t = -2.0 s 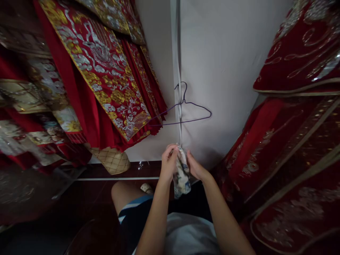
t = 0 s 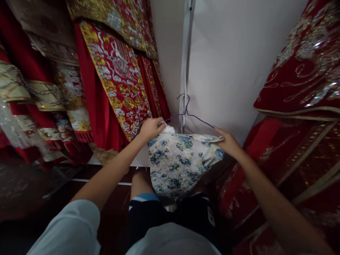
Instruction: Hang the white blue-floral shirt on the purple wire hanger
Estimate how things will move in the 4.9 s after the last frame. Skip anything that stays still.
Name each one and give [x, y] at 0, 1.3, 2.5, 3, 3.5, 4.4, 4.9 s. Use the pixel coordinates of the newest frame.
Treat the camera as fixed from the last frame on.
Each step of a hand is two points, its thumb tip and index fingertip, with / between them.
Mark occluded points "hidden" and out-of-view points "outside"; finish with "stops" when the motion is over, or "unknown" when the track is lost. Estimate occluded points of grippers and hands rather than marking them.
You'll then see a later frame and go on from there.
white blue-floral shirt: [178, 163] [184, 158] hidden hidden [173, 155] [172, 156] [177, 147]

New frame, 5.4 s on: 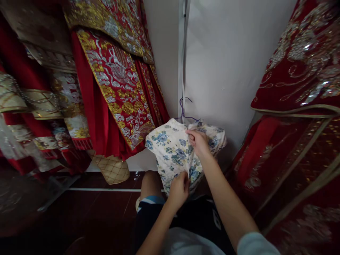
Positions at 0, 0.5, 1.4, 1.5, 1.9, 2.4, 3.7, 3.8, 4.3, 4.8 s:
white blue-floral shirt: [180, 152] [180, 153] [182, 162] [183, 163] [178, 156] [179, 163] [202, 169] [202, 169] [187, 162] [195, 155]
purple wire hanger: [183, 123] [183, 123] [183, 123] [183, 123] [183, 123] [172, 125] [181, 125] [181, 125] [181, 125] [186, 125]
left hand: [188, 181]/[188, 183] [190, 184]/[190, 184] [187, 130]/[187, 131] [186, 127]/[186, 130] [144, 123]/[151, 125] [149, 156]/[153, 152] [191, 168]/[185, 176] [193, 167]/[187, 175] [161, 154]/[158, 158] [158, 145]/[160, 145]

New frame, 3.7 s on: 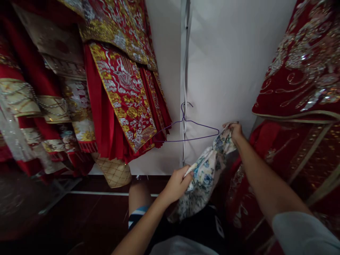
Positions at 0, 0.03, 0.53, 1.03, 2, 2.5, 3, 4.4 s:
white blue-floral shirt: [205, 174] [205, 173] [189, 166] [198, 159] [191, 157] [136, 197] [187, 168] [181, 163]
purple wire hanger: [184, 130] [184, 130] [184, 130] [189, 129] [183, 122] [145, 156] [199, 126] [190, 131]
left hand: [194, 173]/[188, 181] [195, 171]/[190, 179] [164, 158]/[160, 161] [161, 149]/[162, 149] [164, 127]/[160, 133] [159, 122]/[164, 138] [151, 146]/[168, 151] [177, 182]/[170, 175]
right hand: [226, 123]/[225, 126] [225, 122]/[225, 125] [205, 130]/[203, 131] [210, 127]/[207, 130] [209, 119]/[210, 121] [185, 146]/[182, 142] [234, 138]/[233, 140] [193, 177]/[193, 185]

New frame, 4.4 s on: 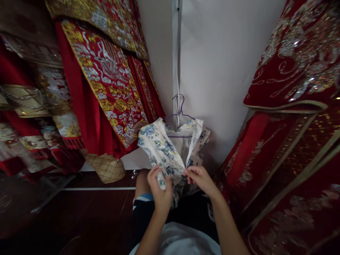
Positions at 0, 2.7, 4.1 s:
white blue-floral shirt: [173, 156] [181, 181] [170, 167]
left hand: [169, 175]/[162, 168] [172, 164]/[175, 167] [146, 147]/[149, 144]
right hand: [184, 170]/[185, 177] [182, 164]/[181, 160] [191, 139]/[192, 140]

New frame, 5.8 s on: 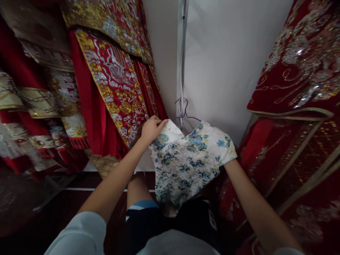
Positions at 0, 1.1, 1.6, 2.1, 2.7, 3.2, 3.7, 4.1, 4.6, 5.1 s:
white blue-floral shirt: [185, 161] hidden hidden [168, 160] [173, 160] [175, 155] [177, 165] [175, 157] [181, 162] [183, 181]
right hand: [222, 131]/[209, 134] [224, 197]/[202, 176] [205, 181]/[194, 179] [178, 169]/[179, 177] [180, 176]/[179, 183] [180, 132]/[180, 139] [182, 131]/[179, 136] [180, 151]/[179, 157] [192, 159]/[192, 165] [185, 158]/[179, 164]

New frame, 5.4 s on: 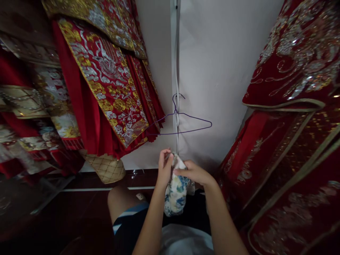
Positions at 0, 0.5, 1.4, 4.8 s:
white blue-floral shirt: [177, 186] [177, 166] [177, 158] hidden
left hand: [170, 154]/[171, 153] [158, 164]/[155, 164] [165, 128]/[161, 126] unknown
right hand: [174, 175]/[175, 174] [189, 133]/[190, 135] [188, 136]/[194, 142] [192, 191]/[183, 192]

